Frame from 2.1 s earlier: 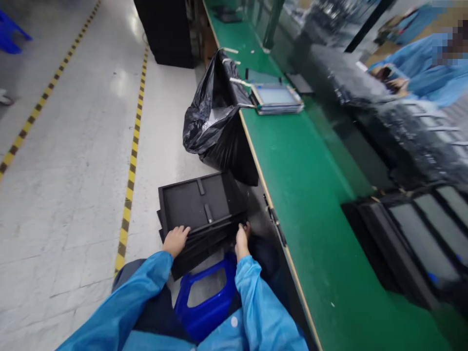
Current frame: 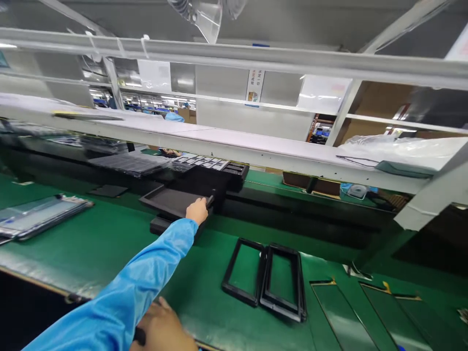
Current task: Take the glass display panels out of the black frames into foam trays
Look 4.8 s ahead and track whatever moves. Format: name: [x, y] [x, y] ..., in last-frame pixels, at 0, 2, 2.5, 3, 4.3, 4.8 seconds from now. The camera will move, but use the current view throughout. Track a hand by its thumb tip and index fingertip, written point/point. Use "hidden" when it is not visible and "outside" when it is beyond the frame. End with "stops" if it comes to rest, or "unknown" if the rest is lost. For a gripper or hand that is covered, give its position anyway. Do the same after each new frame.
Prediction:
silver-backed display panel: [108, 190] hidden hidden [105, 227] stops
black plastic frame: [246, 271] [246, 271] [246, 271] [246, 271] [228, 278] [221, 308]
black-edged glass panel: [339, 317] [339, 317] [339, 317] [339, 317] outside [231, 323]

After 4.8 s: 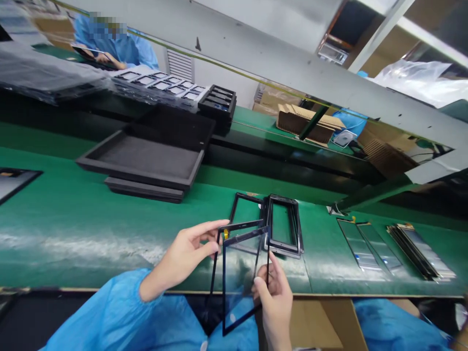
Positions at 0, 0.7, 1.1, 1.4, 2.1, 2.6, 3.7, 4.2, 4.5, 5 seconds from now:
black plastic frame: [235, 273] [235, 272] [234, 276] [236, 275] [237, 276] [238, 275] [230, 290] [233, 272] [232, 277] [235, 281]
black-edged glass panel: [246, 279] [244, 277] [240, 277] [240, 277] [238, 274] [239, 272] [234, 287] [237, 271] [236, 275] [237, 279]
left hand: [223, 244]/[229, 223] [222, 249]/[227, 227] [221, 246]/[224, 225] [220, 246]/[223, 225] [220, 244]/[222, 221] [221, 243]/[223, 223] [219, 256]/[224, 241] [224, 247]/[217, 233] [222, 250]/[212, 237] [224, 254]/[235, 241]
right hand: [259, 274]/[269, 253] [257, 273]/[268, 253] [254, 275]/[266, 254] [255, 275]/[266, 254] [250, 274]/[263, 252] [251, 276]/[262, 254] [260, 256]/[257, 252] [286, 257]/[271, 263] [284, 253]/[272, 270] [270, 267]/[266, 265]

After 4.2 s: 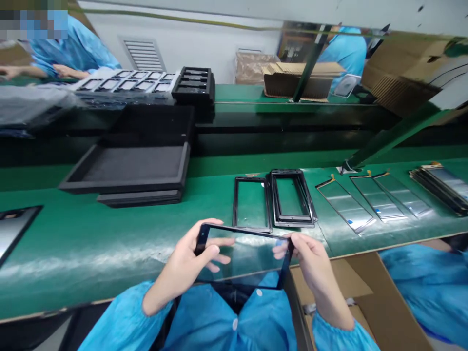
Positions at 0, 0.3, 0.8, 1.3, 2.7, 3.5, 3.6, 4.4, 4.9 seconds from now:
black plastic frame: [243, 257] [242, 262] [246, 265] [224, 276] [247, 260] [195, 231] [158, 180] [130, 163] [130, 163]
black-edged glass panel: [243, 257] [242, 262] [246, 265] [224, 276] [247, 260] [195, 231] [158, 180] [130, 162] [130, 162]
black plastic frame: [252, 204] [252, 204] [252, 204] [252, 204] [252, 204] [252, 204] [252, 204] [252, 204] [240, 209]
black-edged glass panel: [345, 205] [345, 205] [345, 205] [345, 205] [345, 205] [345, 205] [345, 205] [353, 210] [369, 231]
left hand: [221, 239]/[216, 224] [221, 242]/[212, 230] [227, 244]/[235, 229] [242, 251]/[256, 244] [223, 234]/[220, 220] [177, 200]/[171, 168] [113, 172]/[98, 148] [236, 175]/[232, 173] [228, 181]/[226, 173]
right hand: [292, 232]/[280, 240] [289, 229]/[281, 248] [277, 246]/[273, 244] [259, 251]/[252, 236] [291, 238]/[285, 235] [288, 229]/[280, 216] [297, 227]/[290, 218] [339, 225]/[344, 216] [381, 258]/[370, 244]

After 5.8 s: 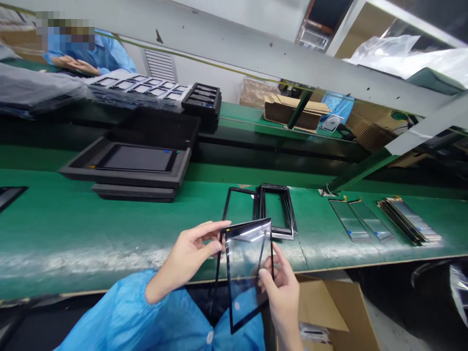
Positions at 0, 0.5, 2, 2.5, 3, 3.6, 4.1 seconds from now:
black plastic frame: [240, 268] [244, 269] [208, 271] [185, 263] [185, 263] [203, 254] [218, 255]
black-edged glass panel: [249, 274] [245, 269] [248, 250] [256, 252] [250, 257] [236, 261] [234, 264]
left hand: [225, 242]/[230, 224] [224, 237]/[227, 219] [222, 241]/[220, 251] [179, 213]/[178, 220] [124, 219]/[126, 207] [189, 228]/[192, 214] [203, 235]/[206, 217]
right hand: [262, 266]/[271, 244] [257, 267]/[270, 245] [264, 250]/[275, 232] [266, 248]/[276, 235] [243, 243]/[235, 235] [243, 248]/[246, 231] [246, 258]/[255, 238]

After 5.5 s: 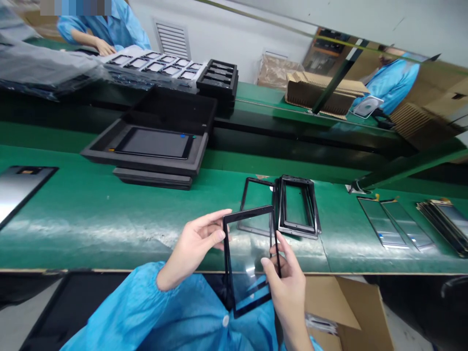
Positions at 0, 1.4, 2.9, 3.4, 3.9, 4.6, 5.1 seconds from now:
black plastic frame: [249, 258] [249, 275] [247, 261] [238, 266] [247, 275] [254, 254] [232, 229]
black-edged glass panel: [252, 260] [250, 274] [248, 261] [239, 266] [250, 275] [255, 254] [232, 230]
left hand: [227, 231]/[229, 212] [230, 244]/[231, 229] [237, 239]/[247, 225] [244, 239]/[252, 231] [240, 240]/[243, 225] [235, 227]/[244, 209] [227, 221]/[239, 215]
right hand: [265, 256]/[276, 235] [282, 239]/[277, 235] [281, 247]/[275, 242] [282, 240]/[266, 231] [280, 238]/[265, 256] [288, 241]/[282, 237] [275, 225]/[271, 209]

